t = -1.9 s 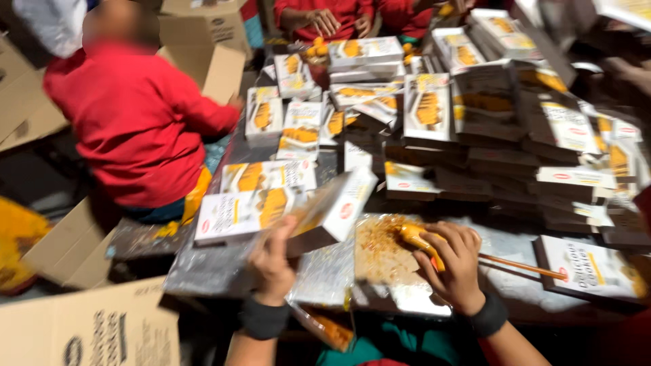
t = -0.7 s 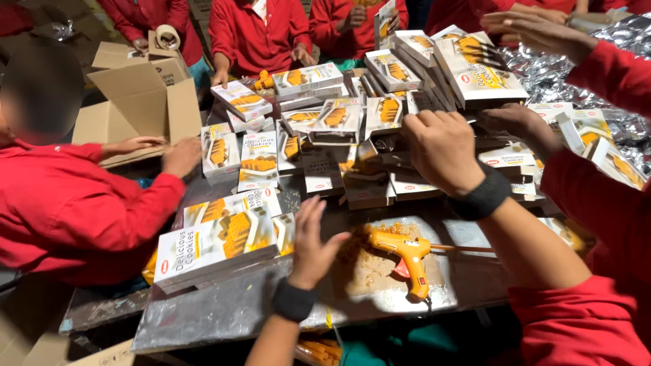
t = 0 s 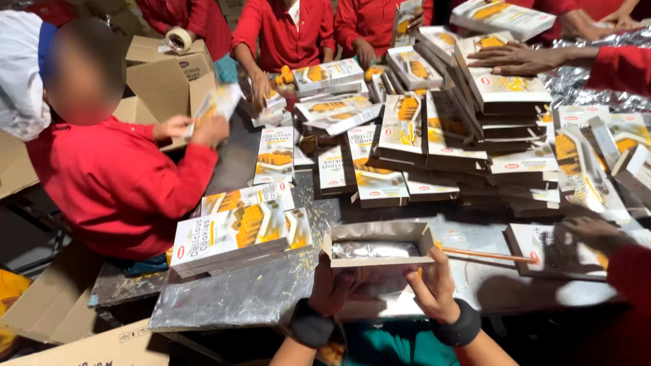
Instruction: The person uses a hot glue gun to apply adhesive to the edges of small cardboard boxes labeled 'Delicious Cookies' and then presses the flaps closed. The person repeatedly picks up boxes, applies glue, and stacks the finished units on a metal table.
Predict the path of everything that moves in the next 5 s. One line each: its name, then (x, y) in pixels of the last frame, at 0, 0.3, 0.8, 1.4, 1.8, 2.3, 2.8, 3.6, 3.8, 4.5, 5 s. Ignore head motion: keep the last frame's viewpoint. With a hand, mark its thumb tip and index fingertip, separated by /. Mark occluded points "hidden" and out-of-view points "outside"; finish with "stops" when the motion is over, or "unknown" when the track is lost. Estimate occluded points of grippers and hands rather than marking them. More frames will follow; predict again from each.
orange hot glue gun: (414, 247) (414, 247) (414, 247) (420, 263) (429, 257) (433, 287) (431, 266) (420, 251) (404, 254) stops
white Delicious Cookies box: (378, 254) (383, 267) (384, 273) (358, 252) (355, 250) (350, 240) (350, 247) (362, 252) (362, 252) (360, 260) (361, 260)
left hand: (351, 271)/(341, 244) (364, 282)/(350, 260) (370, 285)/(353, 268) (350, 268)/(331, 256) (353, 267)/(327, 256) (357, 258)/(334, 253) (360, 261)/(338, 256) (362, 264)/(337, 254) (365, 266)/(340, 256) (361, 274)/(338, 260) (363, 289)/(352, 266)
right hand: (411, 273)/(426, 243) (415, 270)/(406, 256) (415, 244)/(402, 246) (431, 268)/(412, 265) (428, 276)/(413, 264) (444, 317)/(414, 290) (455, 309)/(417, 287) (421, 255)/(428, 250) (397, 264)/(397, 246) (374, 261)/(394, 232) (324, 335)/(326, 273)

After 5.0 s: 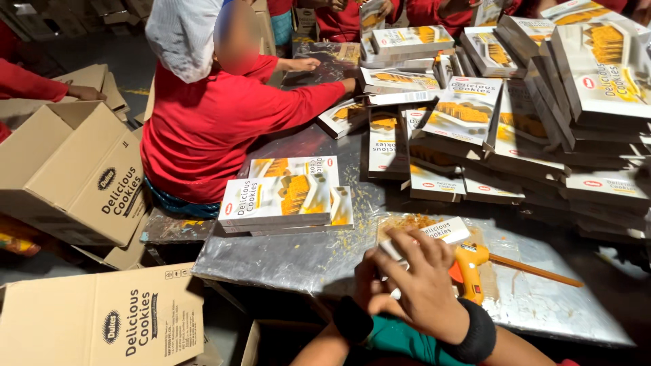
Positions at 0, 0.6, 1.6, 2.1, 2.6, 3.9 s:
orange hot glue gun: (468, 262) (468, 262) (468, 262) (468, 262) (468, 262) (510, 282)
white Delicious Cookies box: (422, 244) (276, 203) (310, 194) stops
white Delicious Cookies box: (463, 112) (465, 107) (423, 247) (437, 256) (442, 267) (416, 228)
left hand: (402, 275)/(395, 250) (308, 228)/(295, 203) (396, 260)/(384, 241) (411, 263)/(403, 251) (422, 287)/(408, 261) (408, 243)/(387, 234)
right hand: (368, 309)/(377, 251) (458, 142)/(461, 135) (482, 252)/(493, 223) (469, 263)/(460, 253) (475, 248)/(459, 249) (503, 318)/(472, 282)

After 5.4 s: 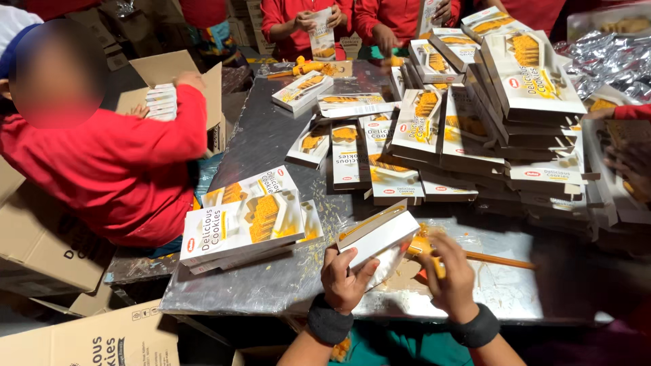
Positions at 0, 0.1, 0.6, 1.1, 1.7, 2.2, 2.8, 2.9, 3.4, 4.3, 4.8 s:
white Delicious Cookies box: (378, 244) (379, 244) (387, 243) (383, 246) (300, 196) (235, 211) (231, 207) stops
white Delicious Cookies box: (418, 120) (418, 120) (418, 120) (418, 120) (418, 120) (418, 120) (362, 136) (359, 136) (374, 227) (387, 269) (377, 249)
left hand: (377, 261)/(354, 250) (379, 263)/(355, 250) (378, 262)/(358, 247) (376, 265)/(345, 245) (265, 227)/(262, 214) (268, 233)/(245, 211) (348, 220)/(327, 197) (383, 212)/(353, 183) (353, 251)/(334, 230) (372, 281)/(362, 264) (370, 268)/(352, 255)
right hand: (421, 258)/(430, 242) (402, 260)/(404, 241) (399, 249)/(419, 229) (358, 289)/(373, 242) (414, 276)/(419, 256) (435, 190)/(437, 177) (377, 130)/(379, 129) (370, 124)/(375, 120) (423, 240)/(430, 216) (419, 259)/(410, 251) (430, 283)/(444, 277)

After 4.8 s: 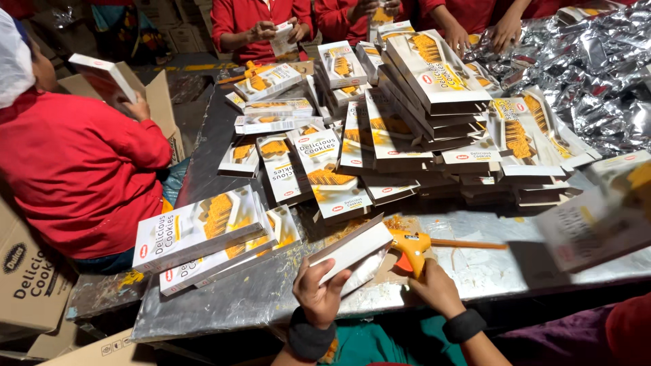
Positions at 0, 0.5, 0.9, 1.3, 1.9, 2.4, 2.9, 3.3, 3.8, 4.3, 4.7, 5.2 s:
orange hot glue gun: (410, 247) (412, 263) (457, 275) (398, 298) (419, 290) (410, 250) (402, 252) stops
white Delicious Cookies box: (352, 254) (350, 257) (347, 250) (353, 245) (343, 247) (342, 251) (346, 251) (350, 249) (348, 258) (227, 211) (197, 226) (188, 228)
white Delicious Cookies box: (331, 173) (331, 173) (331, 173) (331, 173) (331, 173) (331, 173) (331, 173) (331, 173) (331, 173) (331, 173) (320, 174) (353, 237)
left hand: (349, 273)/(330, 263) (347, 271)/(327, 260) (349, 262)/(328, 259) (350, 267)/(332, 262) (348, 261)/(326, 258) (345, 261)/(322, 254) (347, 268)/(319, 257) (350, 265)/(326, 251) (354, 275)/(321, 259) (220, 240)/(202, 227) (247, 236)/(219, 221) (351, 242)/(327, 219)
right hand: (410, 278)/(422, 271) (420, 267)/(401, 259) (453, 306)/(432, 274) (428, 337)/(393, 294) (439, 316)/(408, 292) (412, 257)/(422, 258) (361, 259)/(357, 243) (367, 251)/(381, 226) (320, 327)/(325, 278) (365, 239)/(365, 222) (351, 200)/(351, 199) (386, 184)/(386, 179)

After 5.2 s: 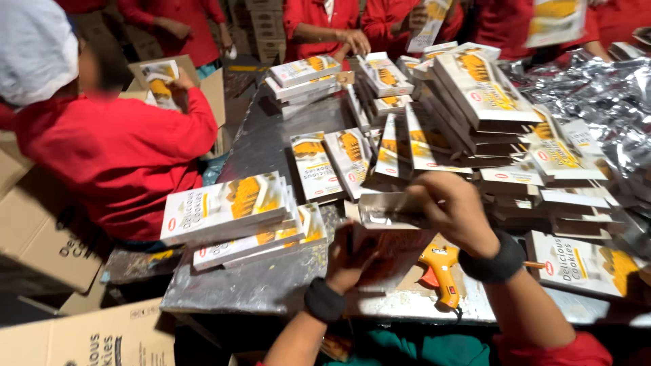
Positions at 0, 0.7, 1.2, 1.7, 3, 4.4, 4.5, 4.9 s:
orange hot glue gun: (440, 266) (440, 266) (440, 266) (431, 279) (446, 287) (426, 260) stops
white Delicious Cookies box: (392, 236) (409, 270) (407, 276) (393, 256) (382, 246) (394, 252) (395, 252) (379, 253)
left hand: (373, 248)/(353, 222) (380, 282)/(374, 266) (395, 293)/(379, 270) (386, 272)/(369, 259) (379, 266)/(361, 261) (387, 274)/(359, 257) (386, 274)/(362, 258) (375, 274)/(345, 258)
right hand: (421, 192)/(421, 188) (435, 282)/(431, 268) (443, 263)/(430, 260) (435, 285)/(429, 284) (454, 332)/(428, 306) (395, 263)/(411, 251) (396, 261)/(423, 246) (382, 269)/(401, 234)

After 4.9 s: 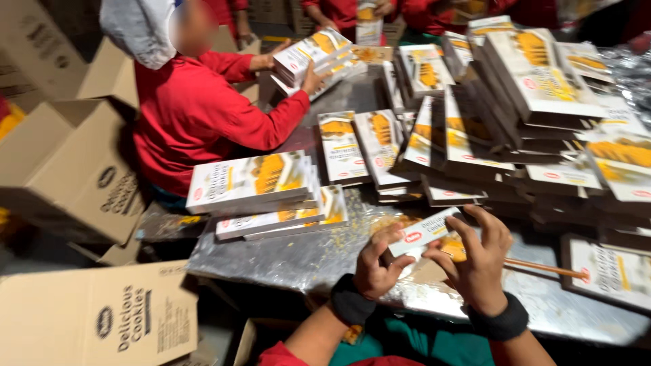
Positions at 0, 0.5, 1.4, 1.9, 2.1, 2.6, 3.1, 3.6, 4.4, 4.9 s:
orange hot glue gun: (450, 249) (450, 249) (450, 249) (450, 249) (450, 249) (450, 249) (485, 271) (477, 273) (473, 287) (507, 281)
white Delicious Cookies box: (424, 236) (361, 200) (267, 168) stops
white Delicious Cookies box: (544, 74) (544, 74) (484, 117) (416, 265) (443, 249) (435, 270) (429, 254) (423, 238) (424, 221) (414, 233)
left hand: (414, 258)/(386, 236) (350, 229)/(332, 207) (388, 183)/(372, 141) (399, 252)/(414, 229) (410, 256)/(396, 226) (417, 272)/(414, 260) (423, 267)/(406, 244) (421, 249)/(406, 229) (412, 245)/(396, 234) (418, 247)/(398, 234)
right hand: (422, 254)/(449, 221) (456, 235)/(472, 219) (547, 78)/(551, 71) (481, 208)/(474, 191) (492, 265)/(492, 240) (480, 281)/(470, 266) (481, 252)/(486, 248) (488, 280)/(462, 272) (486, 338)/(450, 295) (505, 322)/(475, 291)

